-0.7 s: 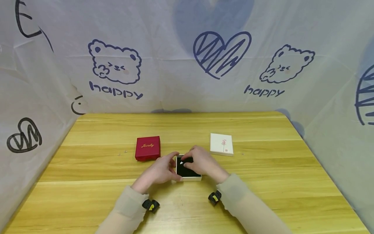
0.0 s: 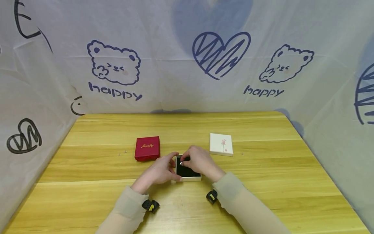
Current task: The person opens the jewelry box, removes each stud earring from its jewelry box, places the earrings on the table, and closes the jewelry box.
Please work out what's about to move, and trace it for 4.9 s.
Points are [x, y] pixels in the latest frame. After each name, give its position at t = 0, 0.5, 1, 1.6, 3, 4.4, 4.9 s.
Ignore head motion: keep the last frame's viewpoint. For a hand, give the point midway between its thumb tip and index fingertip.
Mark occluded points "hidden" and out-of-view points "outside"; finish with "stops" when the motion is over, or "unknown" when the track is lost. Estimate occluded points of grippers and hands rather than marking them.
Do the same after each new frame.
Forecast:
small silver stud earring: [181, 163] [182, 163] [185, 162] [211, 154] [240, 154] hidden hidden
left hand: [180, 163] [180, 163] [180, 163] [180, 163] [180, 163] [179, 161] [179, 155]
right hand: [180, 161] [181, 162] [184, 160] [209, 152] [236, 151] [223, 142] [221, 142]

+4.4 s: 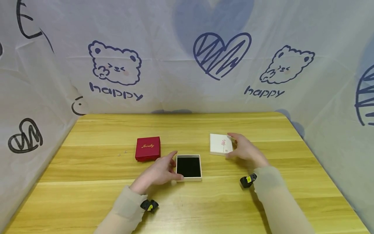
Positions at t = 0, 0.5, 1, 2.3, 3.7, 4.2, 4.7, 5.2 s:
white box lid with pink flower print: [221, 144] [220, 144] [218, 145] [195, 157] [189, 166] stops
left hand: [180, 161] [180, 156] [181, 150] [185, 153] [181, 161] [181, 163] stops
right hand: [224, 143] [221, 142] [219, 142] [197, 155] [191, 163] stops

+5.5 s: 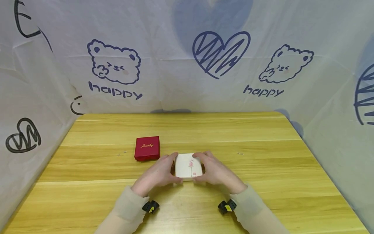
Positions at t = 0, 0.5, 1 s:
white box lid with pink flower print: [188, 166] [188, 162] [185, 151]
white jewelry box base with black insert: [188, 180] [187, 175] [186, 163]
left hand: [180, 164] [179, 160] [179, 150]
right hand: [191, 165] [190, 161] [188, 151]

